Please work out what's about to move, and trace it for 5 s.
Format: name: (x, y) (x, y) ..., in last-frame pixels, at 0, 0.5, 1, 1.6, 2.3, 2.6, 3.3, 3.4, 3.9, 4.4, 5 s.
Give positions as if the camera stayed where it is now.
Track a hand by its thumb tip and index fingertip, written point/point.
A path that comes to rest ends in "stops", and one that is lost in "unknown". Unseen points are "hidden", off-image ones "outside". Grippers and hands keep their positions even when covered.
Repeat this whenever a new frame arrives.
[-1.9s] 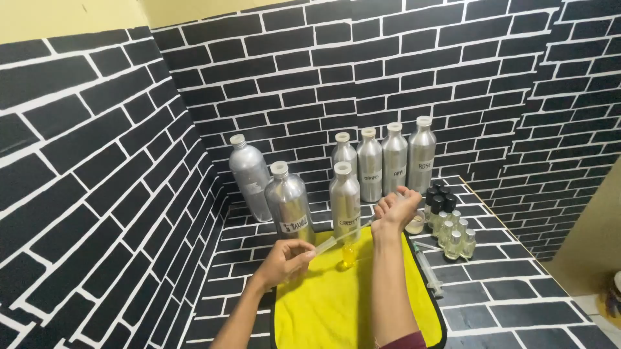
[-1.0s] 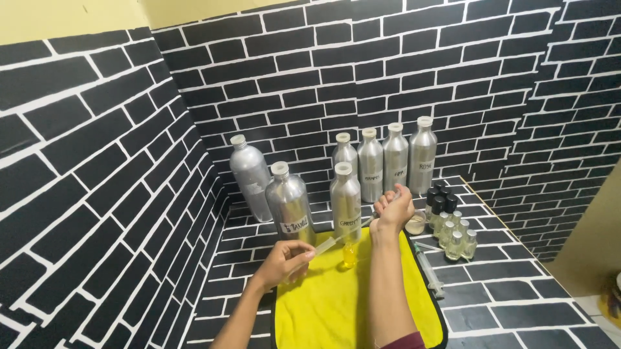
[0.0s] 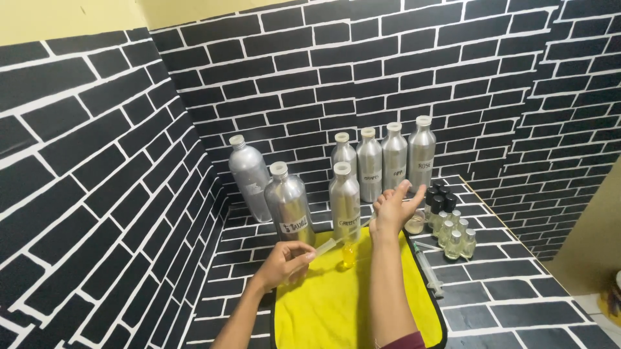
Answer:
left hand: (313, 257)/(319, 258) (314, 256)/(319, 256) (317, 257)/(316, 247) stops
right hand: (406, 182)/(423, 184) (397, 186)/(393, 182) (410, 184)/(406, 186) (412, 187)/(404, 187) (417, 185)/(410, 185) (406, 189)/(403, 190) (403, 191)/(401, 187) (404, 188)/(400, 184) (413, 190)/(415, 188) (422, 188)/(414, 188) (417, 188)/(417, 180)

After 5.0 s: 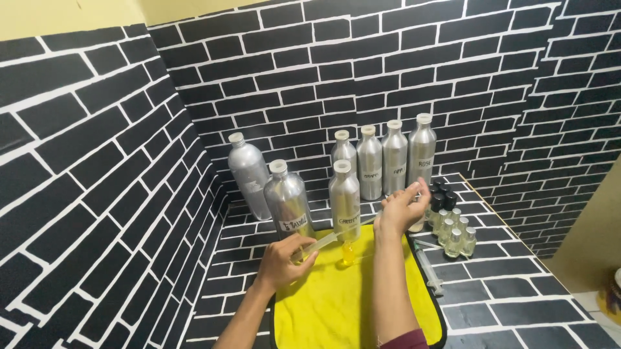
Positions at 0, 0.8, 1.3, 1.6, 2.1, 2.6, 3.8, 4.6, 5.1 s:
clear graduated cylinder: (316, 245) (316, 246) (317, 246) (316, 246) (316, 245) (316, 243) (317, 244) (305, 236) (301, 242)
plastic syringe with flexible tube: (398, 197) (398, 196) (398, 197) (400, 195) (397, 197) (397, 197) (400, 196) (395, 200) (390, 209)
left hand: (316, 255)/(316, 244) (317, 255)/(317, 245) (316, 255)/(317, 245) (316, 254)/(316, 244) (314, 250)/(316, 242) (315, 249)/(313, 240) (317, 251)/(315, 241) (313, 243)/(308, 229) (313, 236)/(311, 229)
right hand: (418, 186)/(417, 178) (420, 184)/(412, 184) (416, 184)/(408, 175) (421, 179)/(411, 180) (419, 182)/(431, 178) (411, 186)/(410, 185) (421, 181)/(413, 181) (392, 183)/(389, 181) (377, 205)/(383, 190)

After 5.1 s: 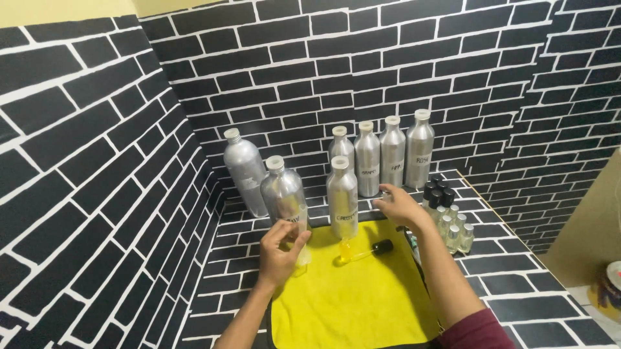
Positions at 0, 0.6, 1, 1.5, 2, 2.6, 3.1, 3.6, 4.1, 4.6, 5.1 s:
clear graduated cylinder: (297, 239) (293, 223) (298, 216) (298, 219) (301, 220) (326, 221) (330, 220) (330, 221) (329, 223) (332, 221) (326, 215)
plastic syringe with flexible tube: (386, 206) (392, 221) stops
small clear beaker: (412, 221) (412, 221) (412, 221) (410, 216) (391, 206) (363, 225) (365, 224) (367, 226) (368, 228) (369, 228) (372, 225)
left hand: (309, 233)/(307, 227) (292, 218)/(296, 213) (292, 221)/(297, 207) (300, 224)/(298, 209) (309, 226)/(305, 211) (325, 229)/(326, 220) (328, 227)/(328, 217) (319, 225)/(329, 216) (320, 224)/(326, 207) (319, 224)/(330, 214) (319, 223)/(318, 206)
right hand: (374, 202)/(380, 187) (370, 201)/(368, 194) (414, 214)/(409, 197) (414, 226)/(407, 209) (393, 217)/(383, 196) (368, 240)/(361, 203) (369, 236)/(366, 204) (370, 237)/(367, 209) (369, 239)/(369, 213) (371, 238)/(371, 212) (374, 235)/(371, 212)

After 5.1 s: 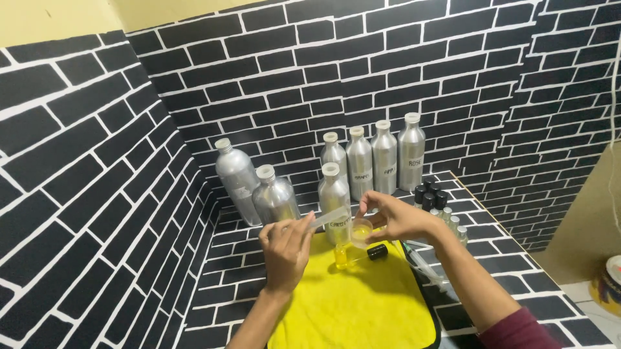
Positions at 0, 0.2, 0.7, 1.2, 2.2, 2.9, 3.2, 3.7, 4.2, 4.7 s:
clear graduated cylinder: (319, 222) (304, 227) (307, 239) (303, 239) (303, 236) (300, 241) stops
small clear beaker: (362, 232) (375, 219) (399, 217) hidden hidden hidden hidden (402, 225) (402, 225) hidden
plastic syringe with needle: (425, 269) (425, 269) (425, 269) (425, 269) (424, 266) (419, 259) (394, 226) (385, 175) (381, 192) (372, 202)
left hand: (312, 230)/(310, 213) (311, 237)/(301, 216) (314, 251)/(305, 223) (311, 248)/(301, 219) (315, 252)/(312, 245) (346, 264)/(337, 238) (346, 264)/(340, 243) stops
right hand: (367, 241)/(363, 218) (382, 230)/(364, 200) (407, 222)/(392, 209) (403, 217)/(398, 218) (408, 252)/(410, 244) (407, 243)/(405, 237) (391, 213)/(389, 212) (386, 182)/(391, 157) (367, 209)/(366, 201) (361, 218)/(360, 210)

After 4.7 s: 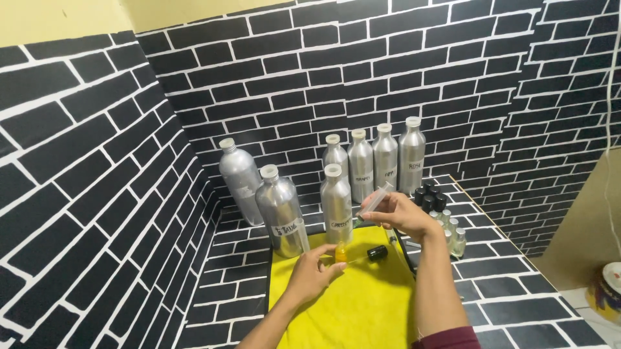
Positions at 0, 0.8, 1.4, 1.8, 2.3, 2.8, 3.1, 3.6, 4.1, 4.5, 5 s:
plastic syringe with needle: (376, 202) (368, 221) (364, 216) (360, 217) (353, 221) stops
left hand: (345, 265)/(342, 247) (349, 261)/(348, 251) (355, 245)/(353, 253) (350, 246)/(351, 248) (353, 240)/(351, 242) (352, 235)/(351, 242) (351, 234)/(353, 240) (353, 234)/(352, 249) (355, 234)/(353, 248) (353, 236)/(350, 251) (350, 236)/(348, 253)
right hand: (363, 218)/(363, 210) (358, 224)/(353, 223) (372, 195)/(360, 209) (368, 202)/(369, 205) (359, 208)/(360, 212) (360, 211)/(360, 214) (356, 213)/(359, 215) (351, 210)/(372, 218) stops

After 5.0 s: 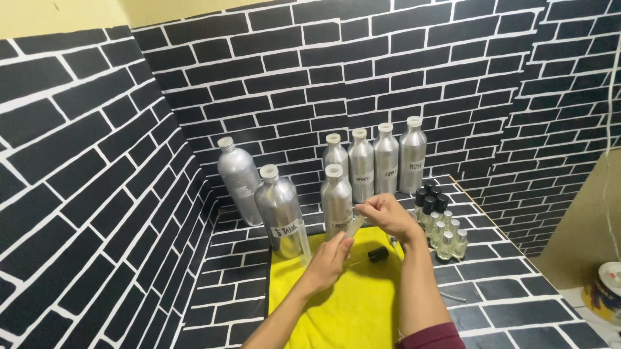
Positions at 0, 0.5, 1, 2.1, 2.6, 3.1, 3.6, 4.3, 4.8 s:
plastic syringe with needle: (355, 225) (358, 226) (361, 224) (357, 226) (362, 224) (363, 226) (366, 221) stops
left hand: (352, 237)/(349, 254) (354, 241)/(351, 255) (354, 241)/(350, 257) (356, 236)/(357, 243) (360, 234)/(355, 248) (356, 239)/(352, 258) stops
right hand: (355, 208)/(376, 220) (360, 204)/(381, 218) (364, 202)/(387, 216) (358, 209)/(376, 220) (361, 208)/(381, 219) (365, 207)/(384, 219) (371, 200)/(396, 214) stops

